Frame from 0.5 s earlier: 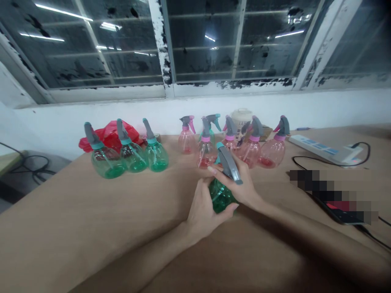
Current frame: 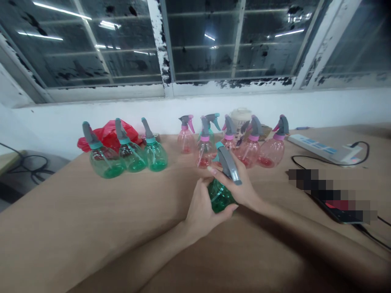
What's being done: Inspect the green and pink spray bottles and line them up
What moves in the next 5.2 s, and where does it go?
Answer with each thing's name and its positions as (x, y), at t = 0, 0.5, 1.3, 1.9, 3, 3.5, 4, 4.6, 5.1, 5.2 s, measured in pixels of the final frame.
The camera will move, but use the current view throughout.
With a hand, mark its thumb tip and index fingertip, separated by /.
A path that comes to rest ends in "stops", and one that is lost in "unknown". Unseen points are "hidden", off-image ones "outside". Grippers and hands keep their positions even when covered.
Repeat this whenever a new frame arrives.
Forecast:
left hand: (234, 206)/(218, 179) (233, 206)/(217, 178) (237, 210)/(218, 178) (235, 210)/(217, 180) (238, 212)/(218, 179) (235, 209)/(218, 181) (236, 210)/(217, 181) (240, 215)/(218, 178) (186, 141)/(190, 141) (204, 110)/(203, 106)
right hand: (211, 170)/(215, 158) (213, 172)/(219, 157) (212, 172)/(221, 168) (212, 173)/(217, 161) (213, 172)/(218, 167) (211, 173)/(217, 161) (212, 173)/(213, 160) (214, 171)/(218, 169) (212, 171)/(216, 163) (211, 171)/(215, 163)

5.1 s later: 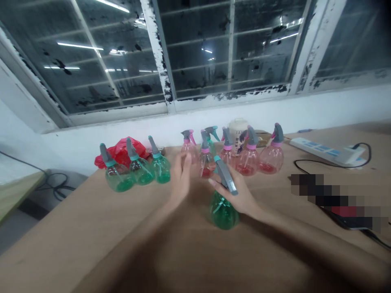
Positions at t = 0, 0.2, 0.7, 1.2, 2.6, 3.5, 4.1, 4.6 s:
green spray bottle with grey trigger head: (224, 202) (224, 203) (223, 201) (212, 192) (182, 162) stops
green spray bottle with grey trigger head: (210, 143) (210, 143) (208, 131) (142, 125) hidden (230, 211) (220, 204) (221, 205)
left hand: (187, 157)/(191, 155) (202, 126)/(202, 122) (210, 120)/(208, 117) (109, 95)/(108, 90) unknown
right hand: (211, 183)/(215, 175) (210, 183)/(214, 175) (209, 184)/(217, 177) (202, 172)/(202, 167) (171, 227)/(178, 176) (224, 198)/(221, 197) (200, 187)/(205, 186) (202, 188)/(203, 177)

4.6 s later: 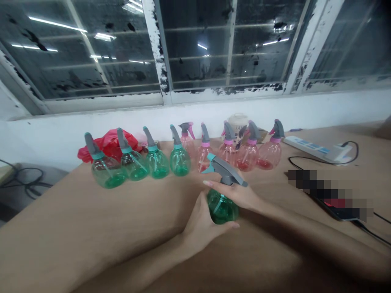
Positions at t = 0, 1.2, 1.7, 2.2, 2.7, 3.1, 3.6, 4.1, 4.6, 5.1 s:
left hand: (236, 225)/(217, 187) (240, 230)/(219, 182) (241, 230)/(222, 186) (240, 230)/(221, 187) (239, 229)/(221, 185) (240, 232)/(221, 185) stops
right hand: (207, 182)/(206, 170) (207, 183)/(211, 180) (212, 180)/(211, 169) (213, 183)/(206, 172) (208, 186)/(210, 176) (210, 180)/(216, 182) (212, 182)/(211, 163) (212, 184)/(212, 167) (211, 181)/(213, 178) (211, 185)/(211, 167)

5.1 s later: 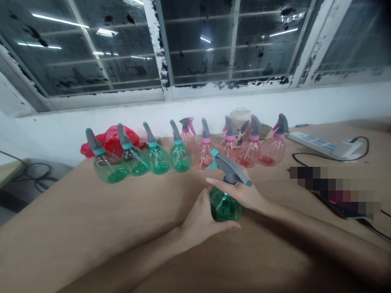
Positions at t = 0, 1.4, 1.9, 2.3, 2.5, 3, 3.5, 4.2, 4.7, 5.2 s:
green spray bottle with grey trigger head: (226, 197) (225, 195) (215, 187) (195, 72) (194, 65) (190, 114) (172, 133) (179, 138) stops
pink spray bottle with grey trigger head: (188, 138) (188, 138) (188, 138) (188, 138) (188, 138) (188, 138) (188, 138) (188, 138) (197, 139) (200, 136)
left hand: (240, 229)/(222, 183) (237, 229)/(221, 187) (229, 219)/(203, 178) (219, 213)/(205, 181) (215, 212)/(207, 184) (214, 213)/(209, 186) (214, 214)/(211, 188) (215, 214)/(213, 189) stops
right hand: (209, 181)/(209, 164) (217, 186)/(217, 158) (205, 165)/(213, 164) outside/(230, 42) (192, 31)/(205, 43) (185, 98)/(188, 95) (167, 118)/(172, 120) (175, 128)/(180, 127) (191, 131)/(197, 128) (196, 123)/(199, 121)

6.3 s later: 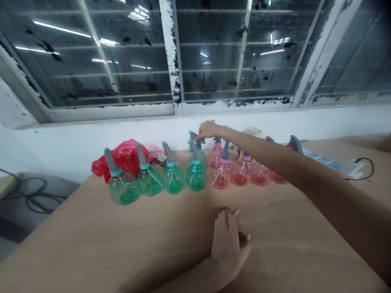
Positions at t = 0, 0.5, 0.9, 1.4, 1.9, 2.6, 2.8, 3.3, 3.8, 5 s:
pink spray bottle with grey trigger head: (216, 154) (216, 154) (215, 139) (369, 215) (284, 250) (259, 220) (255, 219) stops
left hand: (244, 239)/(239, 213) (244, 239)/(240, 214) (244, 238)/(239, 213) (236, 229)/(227, 212) (297, 285)/(269, 227) (275, 248)/(247, 207) (269, 241)/(243, 206) (268, 239)/(243, 207) (267, 238)/(243, 206) (270, 244)/(245, 209)
right hand: (194, 143)/(202, 141) (219, 139)/(213, 135) (221, 128)/(219, 126) unknown

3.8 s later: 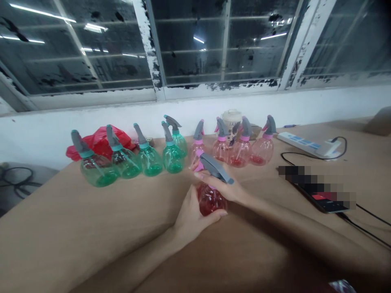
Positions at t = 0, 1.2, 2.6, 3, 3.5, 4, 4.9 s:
right hand: (198, 176)/(195, 171) (199, 174)/(207, 181) (200, 173)/(207, 180) (201, 175)/(200, 172) (200, 176)/(199, 172) (201, 175)/(204, 177) (202, 176)/(200, 172)

